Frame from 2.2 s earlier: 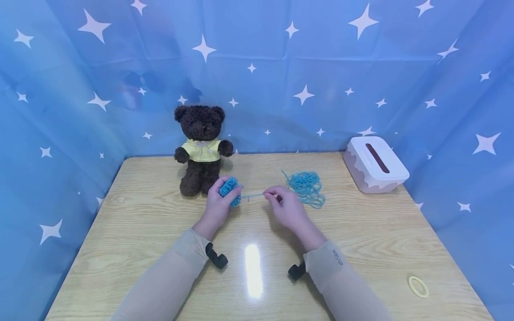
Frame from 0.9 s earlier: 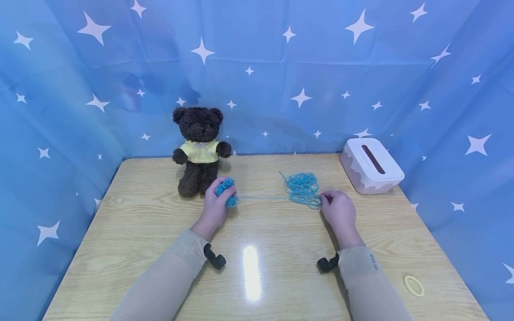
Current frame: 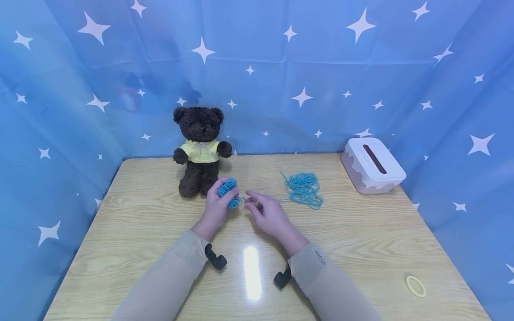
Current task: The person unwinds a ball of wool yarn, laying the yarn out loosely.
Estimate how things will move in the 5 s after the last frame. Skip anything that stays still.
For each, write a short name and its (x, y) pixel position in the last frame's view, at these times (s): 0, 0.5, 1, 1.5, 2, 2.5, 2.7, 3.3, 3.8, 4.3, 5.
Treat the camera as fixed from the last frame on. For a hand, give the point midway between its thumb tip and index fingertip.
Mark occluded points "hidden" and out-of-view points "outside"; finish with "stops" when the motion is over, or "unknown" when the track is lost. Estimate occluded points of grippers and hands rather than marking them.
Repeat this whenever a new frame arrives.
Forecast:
right hand: (253, 198) (273, 191) (318, 185) (334, 197) (290, 194) (254, 202) (264, 198) (318, 186) (335, 197) (307, 203) (308, 184)

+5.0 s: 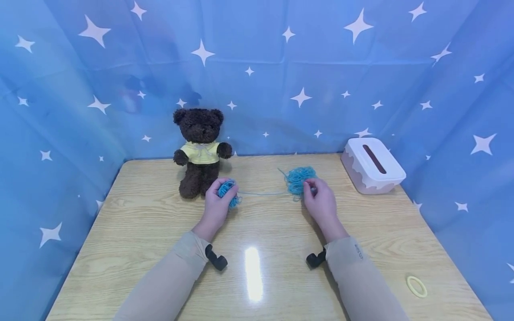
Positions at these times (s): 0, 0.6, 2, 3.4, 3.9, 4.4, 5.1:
right hand: (308, 184) (252, 197) (325, 190) (303, 185) (336, 189) (330, 193) (252, 195)

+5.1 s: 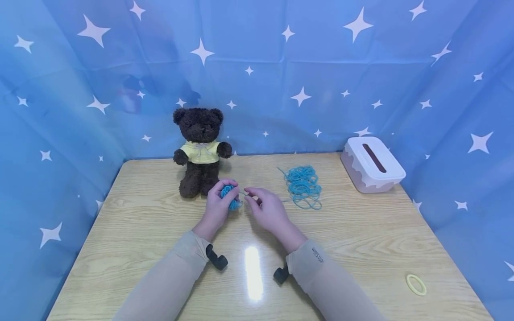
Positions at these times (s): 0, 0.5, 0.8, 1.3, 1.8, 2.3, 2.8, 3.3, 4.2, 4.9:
right hand: (252, 194) (285, 190) (316, 189) (339, 192) (331, 195) (308, 193) (250, 201) (282, 185) (340, 191) (312, 202)

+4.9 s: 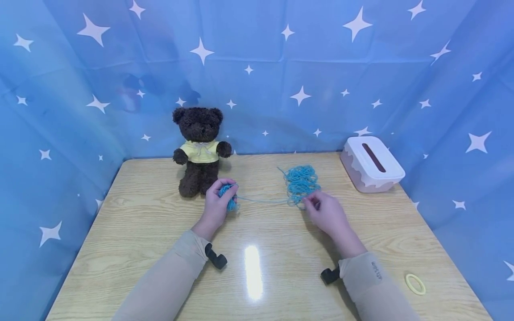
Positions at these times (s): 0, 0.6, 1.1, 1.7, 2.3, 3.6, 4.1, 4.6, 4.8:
right hand: (312, 201) (298, 191) (269, 191) (260, 194) (318, 185) (265, 199) (251, 200) (265, 198) (289, 191)

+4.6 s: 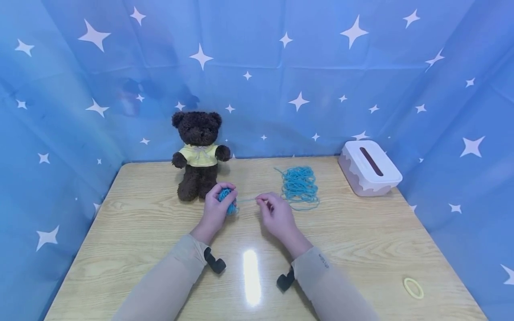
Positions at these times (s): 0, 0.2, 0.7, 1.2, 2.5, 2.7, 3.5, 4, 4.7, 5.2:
right hand: (264, 201) (287, 195) (330, 192) (327, 200) (264, 198) (281, 193) (332, 197) (319, 196) (254, 199) (297, 182)

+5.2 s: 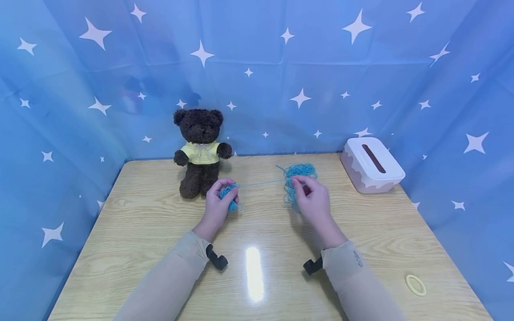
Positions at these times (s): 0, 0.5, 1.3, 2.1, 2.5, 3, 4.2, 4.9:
right hand: (298, 180) (337, 184) (300, 195) (259, 191) (290, 179) (331, 184) (251, 194) (288, 182)

